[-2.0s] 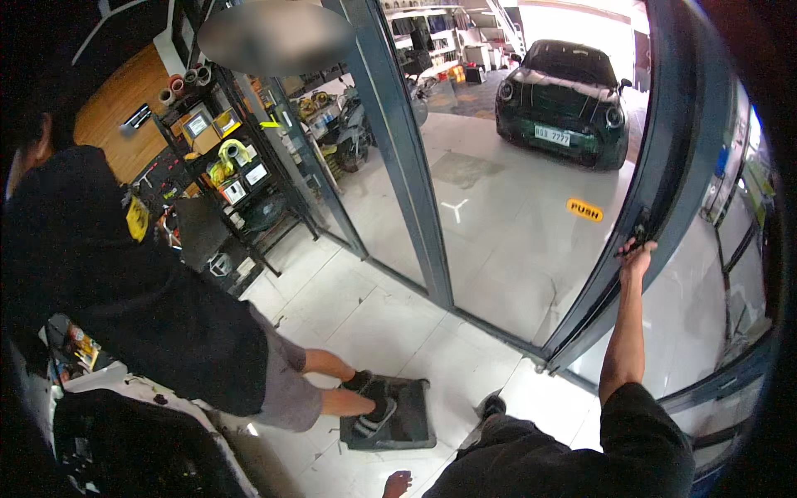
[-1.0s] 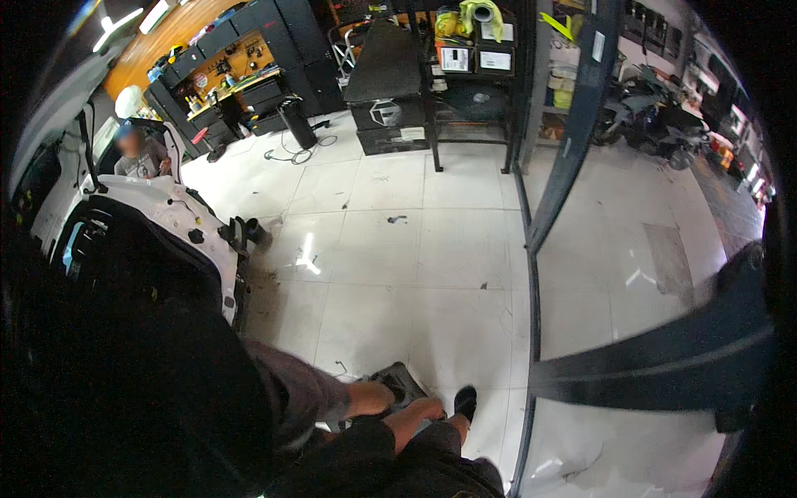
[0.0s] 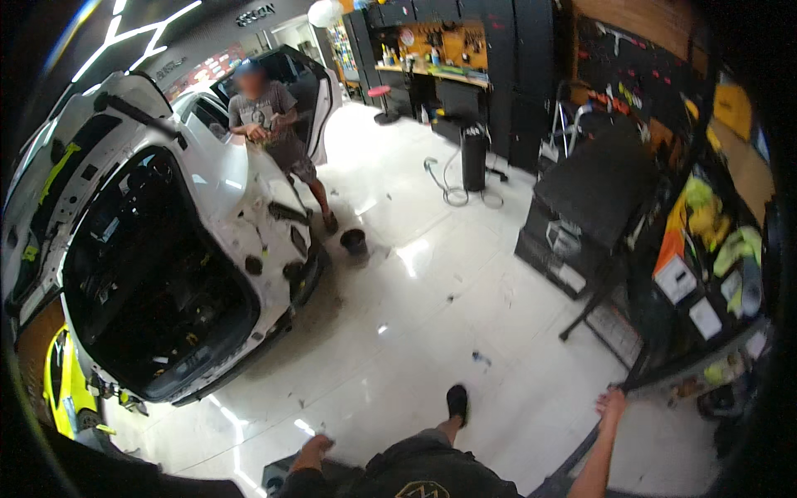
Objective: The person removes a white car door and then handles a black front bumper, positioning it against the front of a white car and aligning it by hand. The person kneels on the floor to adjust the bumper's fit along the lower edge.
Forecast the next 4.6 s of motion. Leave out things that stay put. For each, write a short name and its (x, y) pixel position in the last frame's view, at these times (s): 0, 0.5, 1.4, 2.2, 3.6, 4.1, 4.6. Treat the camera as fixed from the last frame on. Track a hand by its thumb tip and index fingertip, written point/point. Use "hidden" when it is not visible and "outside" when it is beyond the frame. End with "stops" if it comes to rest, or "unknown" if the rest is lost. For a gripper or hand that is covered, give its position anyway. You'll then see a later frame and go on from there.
left hand: (334, 444)/(334, 439) (441, 290)/(437, 296) (426, 234)/(428, 241) (399, 144)/(400, 152) (354, 121)/(355, 125) (363, 122)/(359, 125) (328, 100)/(326, 104)
right hand: (612, 394)/(607, 394) (550, 363)/(548, 368) (503, 179)/(504, 182) (451, 126)/(453, 128) (367, 93)/(367, 94) (311, 81)/(307, 78) (316, 86)/(309, 83)

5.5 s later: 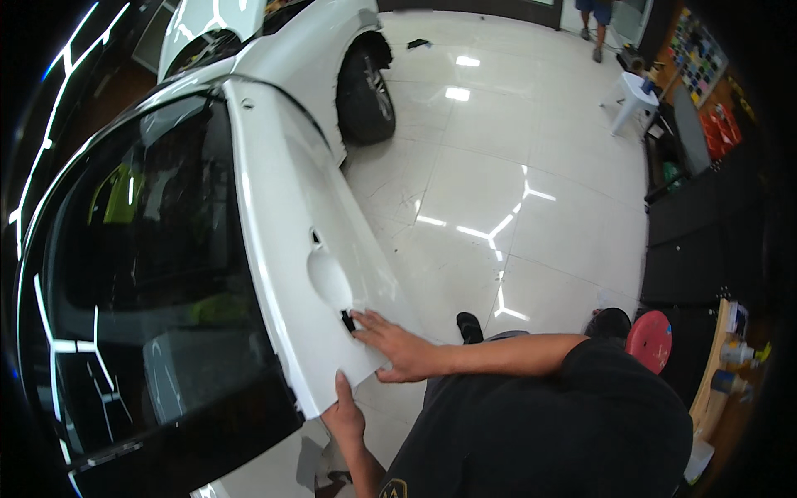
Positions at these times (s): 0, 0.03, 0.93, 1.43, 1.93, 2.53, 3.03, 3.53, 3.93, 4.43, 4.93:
white front passenger car door: (274, 249) (274, 245) (273, 229) (284, 243) (286, 276) (287, 257) (266, 232) stops
left hand: (338, 376)/(328, 367) (338, 376)/(328, 368) (339, 372)/(333, 374) (339, 370)/(335, 358) (346, 371)/(335, 358) (410, 387)/(403, 390) (445, 355)/(441, 361) (379, 185)/(379, 191) (400, 106)/(394, 112) (363, 25)/(364, 27) (370, 12)/(372, 14)
right hand: (380, 371)/(357, 332) (380, 372)/(357, 332) (381, 369)/(357, 337) (382, 367)/(354, 331) (384, 368)/(363, 331) (389, 366)/(354, 338) (400, 240)/(400, 244) (586, 134)/(587, 140) (561, 137)/(563, 142) (489, 25)/(490, 29) (495, 34)/(499, 37)

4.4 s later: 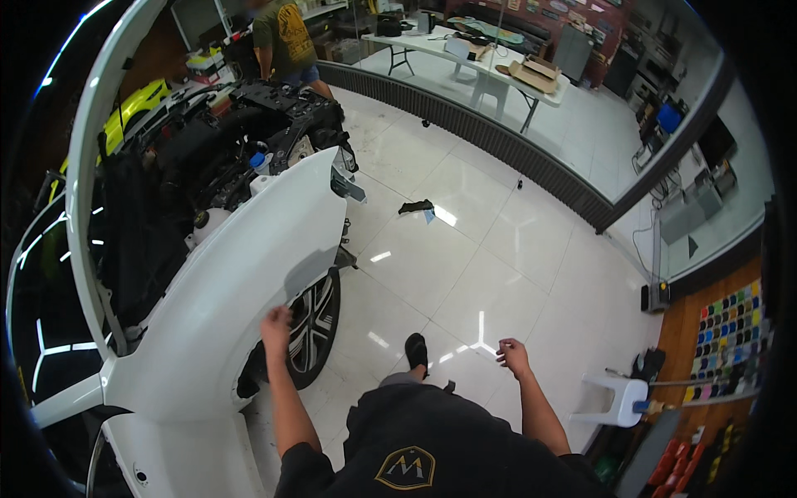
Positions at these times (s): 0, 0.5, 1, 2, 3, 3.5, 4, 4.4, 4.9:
left hand: (289, 314)/(293, 313) (326, 248)/(331, 245) (272, 276)/(274, 283) (323, 274)/(320, 290) (343, 230)/(345, 242) (370, 139)/(372, 144) (360, 139)/(362, 146) (301, 96)/(303, 103) (290, 108)/(292, 113)
right hand: (502, 348)/(500, 347) (509, 331)/(510, 336) (475, 163)/(476, 167) (414, 73)/(415, 76) (414, 97)/(417, 100) (405, 84)/(407, 88) (401, 86)/(404, 89) (367, 53)/(367, 56) (366, 65)/(369, 67)

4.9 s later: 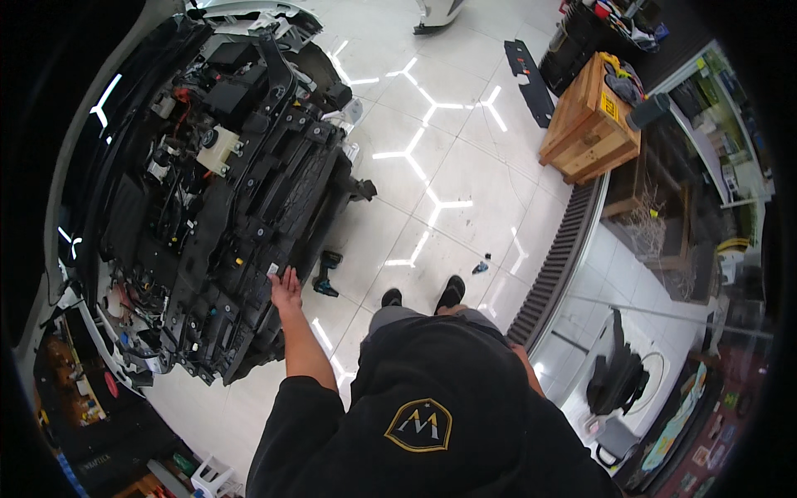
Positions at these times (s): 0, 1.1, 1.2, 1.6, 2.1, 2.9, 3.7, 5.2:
black and white front bumper: (438, 12) (438, 12) (438, 12) (438, 12) (438, 12) (438, 12) (438, 12) outside
left hand: (259, 283)/(272, 279) (286, 253)/(297, 249) (285, 255)/(298, 253) (301, 240)/(311, 244) (388, 148)/(386, 157) (439, 78)/(434, 86) (424, 6)/(423, 10) outside
right hand: (500, 339)/(498, 343) (496, 157)/(495, 161) (496, 158)/(495, 163) (491, 135)/(494, 143) (433, 52)/(434, 57) (513, 49)/(513, 54) (514, 8)/(515, 12) outside

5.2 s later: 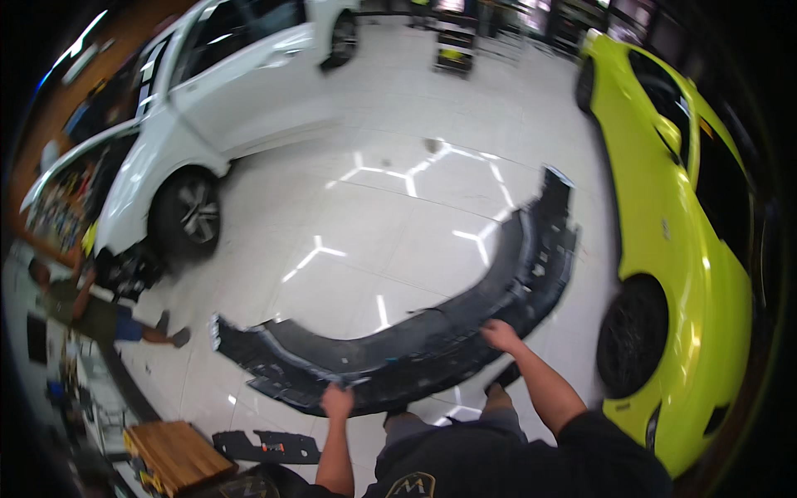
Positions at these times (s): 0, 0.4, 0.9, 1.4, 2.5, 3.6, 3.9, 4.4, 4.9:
black and white front bumper: (417, 355) (515, 320) (538, 272) (538, 225) (409, 165) stops
white driver's car door: (243, 85) (243, 85) (243, 85) (243, 85) (243, 85) (240, 89) (247, 82) (236, 87) (214, 110)
left hand: (350, 391)/(337, 387) (465, 343)/(458, 344) (552, 236)/(543, 236) (556, 182)/(549, 187) (425, 80)/(420, 84) (309, 55)/(296, 62) (305, 49)/(297, 53) (307, 63)/(301, 68) (340, 110)/(335, 113)
right hand: (481, 335)/(483, 334) (547, 319)/(546, 317) (652, 235)/(650, 240) (611, 173)/(610, 177) (392, 68)/(395, 69) (299, 50)/(295, 53) (294, 37)/(291, 39) (273, 35)/(275, 39) (254, 42)/(256, 46)

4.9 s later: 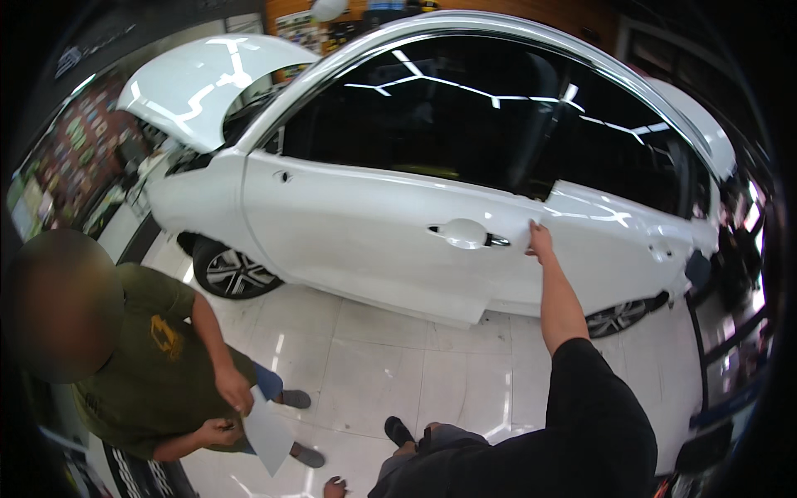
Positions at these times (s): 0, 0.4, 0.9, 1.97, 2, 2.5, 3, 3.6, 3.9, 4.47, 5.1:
black and white front bumper: (147, 476) (147, 476) (147, 476) (147, 476) (147, 476) (147, 476) (147, 476) (147, 476) hidden outside outside
white driver's car door: (386, 218) (404, 205) (397, 199) stops
left hand: (349, 488)/(345, 479) outside outside outside outside unknown
right hand: (530, 219)/(532, 225) (541, 208)/(542, 214) (503, 361)/(509, 357) outside outside outside outside unknown

